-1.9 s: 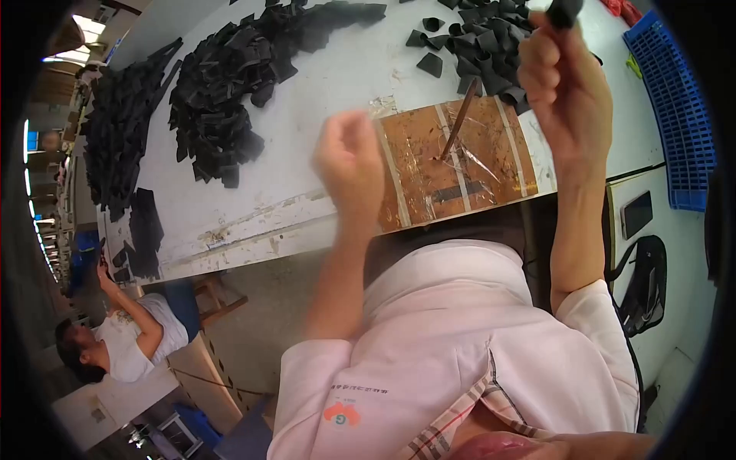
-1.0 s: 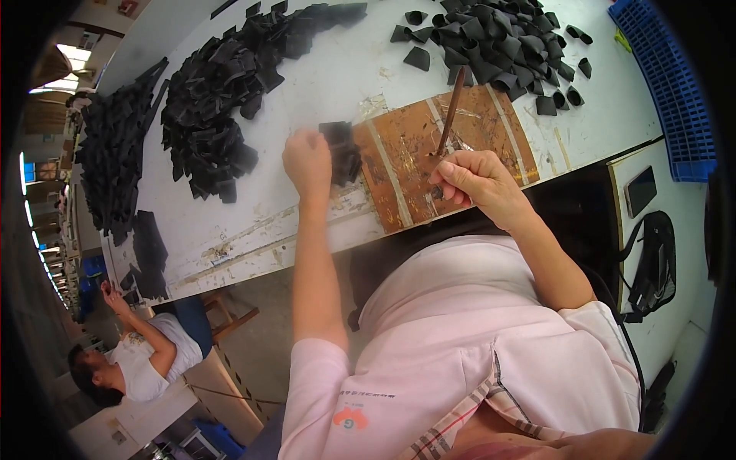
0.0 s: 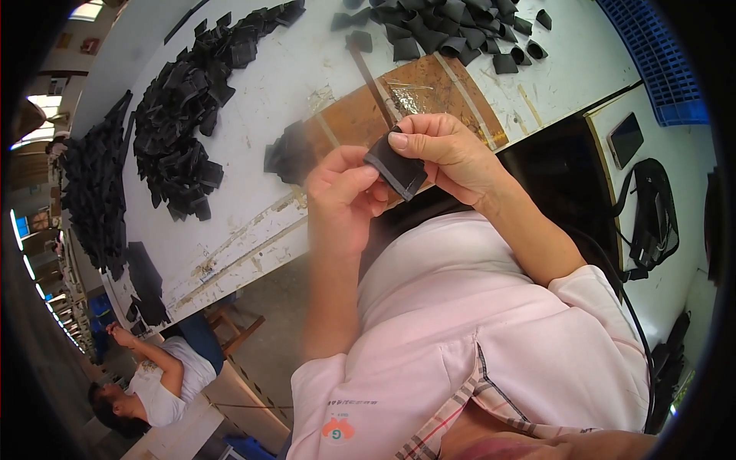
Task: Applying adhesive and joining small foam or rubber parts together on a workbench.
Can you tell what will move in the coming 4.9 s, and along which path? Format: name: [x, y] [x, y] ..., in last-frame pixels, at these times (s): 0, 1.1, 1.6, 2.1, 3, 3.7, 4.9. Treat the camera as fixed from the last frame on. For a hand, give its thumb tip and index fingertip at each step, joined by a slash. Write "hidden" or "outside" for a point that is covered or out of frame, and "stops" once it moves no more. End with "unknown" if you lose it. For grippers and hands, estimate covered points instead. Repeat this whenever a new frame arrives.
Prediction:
small black fabric sleeve: [397, 166] [375, 140] [348, 82] [361, 86] [368, 77] [336, 80] [374, 90]
left hand: [367, 167]/[374, 157] [356, 141]/[348, 130] [309, 94]/[319, 53] [331, 87]/[319, 56] [336, 69]/[333, 60] [299, 92]/[300, 84] [386, 120]/[376, 109]
right hand: [396, 135]/[395, 144] [394, 131]/[395, 142] [355, 45]/[366, 84] [354, 47]/[383, 79] [365, 105]/[372, 62] [372, 86]/[375, 77] [407, 91]/[406, 119]

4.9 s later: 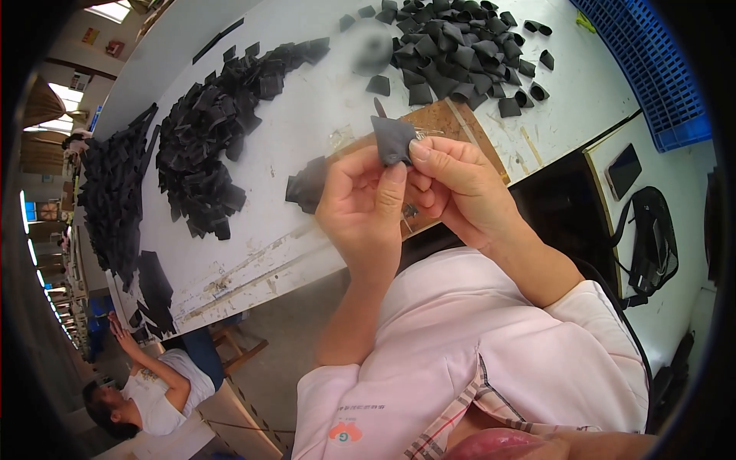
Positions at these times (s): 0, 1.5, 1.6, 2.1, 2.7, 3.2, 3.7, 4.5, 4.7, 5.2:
small black fabric sleeve: hidden hidden hidden [333, 189] [392, 215] [399, 227] [387, 201] [387, 189] [389, 174] [369, 133]
left hand: [402, 167]/[394, 157] [313, 178]/[299, 179] [311, 177]/[302, 177] [322, 193]/[335, 178] [373, 204]/[377, 198] [383, 223]/[386, 215] [383, 210]/[380, 208] [378, 190]/[369, 179] [369, 172]/[367, 159] [336, 123]/[348, 108]
right hand: [420, 142]/[419, 166] [479, 86]/[475, 84] [450, 134]/[449, 133] [359, 203]/[362, 190] [410, 201]/[411, 194] [419, 214]/[413, 200] [398, 195]/[398, 183] [402, 179]/[401, 190] [394, 156]/[409, 181] [373, 100]/[380, 132]

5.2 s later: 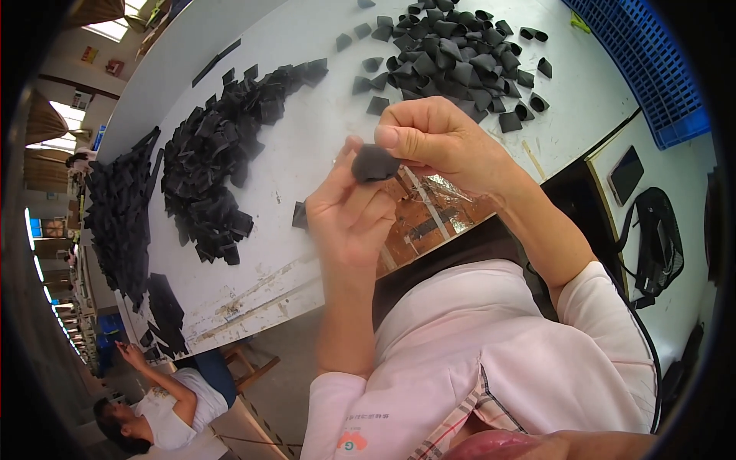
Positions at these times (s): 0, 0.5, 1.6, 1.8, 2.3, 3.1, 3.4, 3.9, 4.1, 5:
small black fabric sleeve: [374, 164] [391, 167] [346, 162] [361, 166] [369, 168] hidden hidden hidden hidden hidden
left hand: [340, 154]/[352, 139] [383, 154]/[375, 137] [308, 161]/[321, 161] [322, 168]/[332, 168] [359, 165]/[355, 163] [314, 220]/[297, 216] [319, 230]/[312, 229] [332, 220]/[322, 220] [323, 219]/[315, 218] [361, 218]/[354, 212]
right hand: [377, 134]/[384, 163] [393, 186]/[402, 143] [382, 160]/[381, 146] [388, 162]/[386, 149] [391, 163]/[387, 153] [468, 131]/[455, 134] [412, 215]/[412, 225] [404, 239]/[406, 244] [401, 236]/[403, 236] [394, 208]/[391, 200]

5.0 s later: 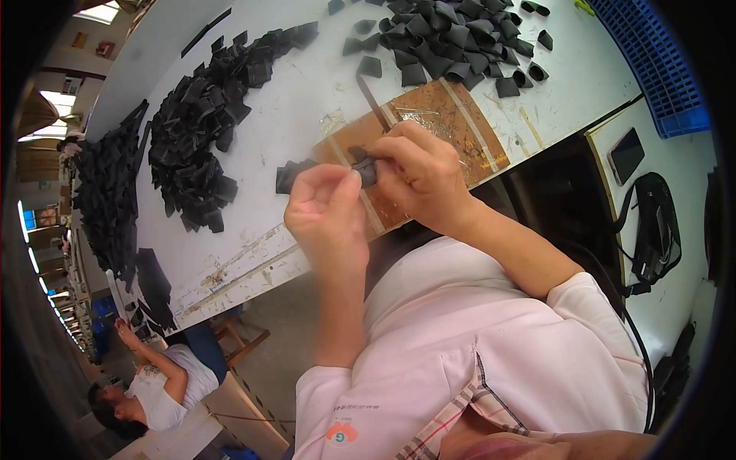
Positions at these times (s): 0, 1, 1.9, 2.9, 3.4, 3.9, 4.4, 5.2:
small black fabric sleeve: [363, 168] [363, 112] [321, 105] [351, 112] [357, 103] [370, 93] [366, 168] [378, 173]
left hand: [342, 175]/[335, 169] [325, 116]/[340, 100] [280, 108]/[286, 103] [318, 112]/[317, 104] [348, 98]/[347, 99] [360, 152]/[291, 115] [368, 191]/[353, 175] [369, 189]/[362, 188]
right hand: [379, 165]/[376, 156] [363, 70]/[373, 109] [367, 120]/[362, 96] [372, 114]/[385, 111] [375, 111]/[382, 105] [401, 102]/[394, 127] [384, 168]/[386, 199] [401, 177]/[406, 172]

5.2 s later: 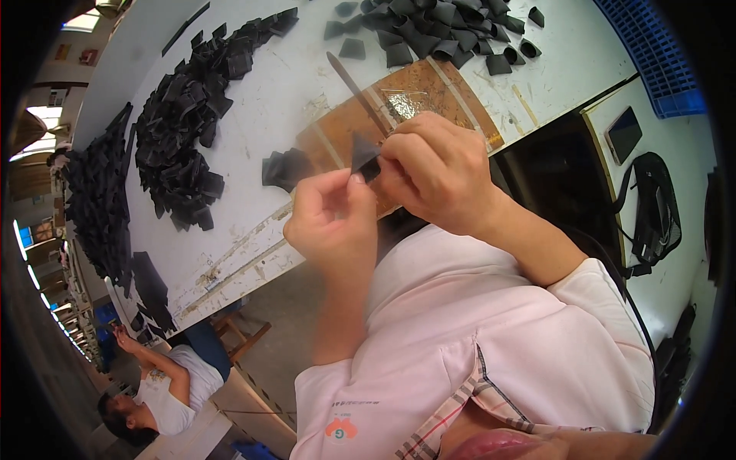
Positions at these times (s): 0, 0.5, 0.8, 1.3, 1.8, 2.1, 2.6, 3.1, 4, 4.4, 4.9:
small black fabric sleeve: [365, 158] [422, 83] hidden hidden hidden hidden hidden hidden hidden hidden hidden
small black fabric sleeve: hidden hidden hidden [343, 172] [365, 174] [341, 165] [360, 160] [325, 80] [307, 85] [311, 94] [322, 91]
left hand: [356, 174]/[348, 174] [305, 176]/[297, 172] [284, 176]/[273, 175] [320, 184]/[312, 178] [345, 184]/[347, 175] [354, 174]/[351, 175] [353, 173]/[345, 154] [288, 98]/[292, 75] [262, 95]/[273, 88] [269, 106]/[287, 98] [299, 99]/[301, 88]
right hand: [389, 161]/[393, 155] [447, 71]/[447, 71] [483, 19]/[476, 15] [335, 173]/[341, 156] [351, 152]/[358, 166] [358, 184]/[360, 165] [373, 155]/[375, 158] [328, 45]/[349, 79] [343, 103]/[340, 69] [350, 90]/[351, 83] [352, 90]/[359, 81]

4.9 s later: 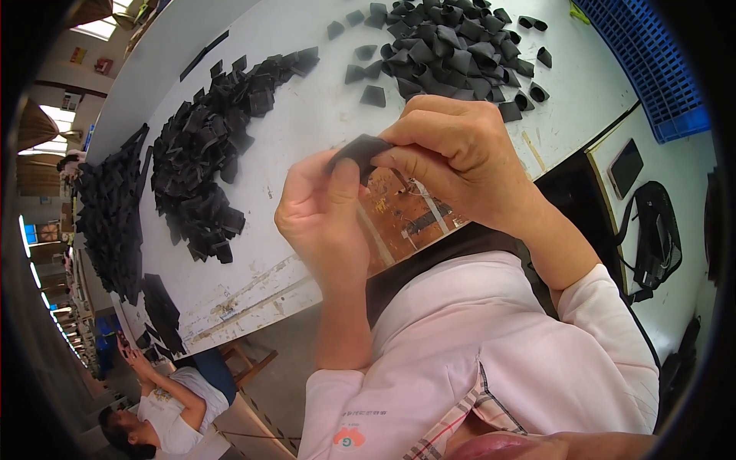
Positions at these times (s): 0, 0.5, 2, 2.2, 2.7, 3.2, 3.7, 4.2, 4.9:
small black fabric sleeve: [360, 155] [373, 147] hidden hidden hidden hidden hidden hidden hidden
small black fabric sleeve: hidden hidden [339, 220] [350, 213] [357, 218] [362, 217] [389, 209] [368, 158] [393, 159]
left hand: [339, 161]/[338, 148] [371, 166]/[381, 155] [323, 234]/[311, 220] [341, 237]/[338, 223] [347, 232]/[347, 229] [360, 227]/[356, 231] [382, 214]/[372, 198] [333, 152]/[338, 132] [374, 155]/[356, 127]
right hand: [388, 157]/[395, 149] [395, 154]/[401, 152] [341, 217]/[345, 220] [349, 202]/[348, 215] [356, 213]/[357, 220] [374, 229]/[371, 220] [401, 202]/[404, 206] [370, 121]/[388, 157] [392, 186]/[401, 135]

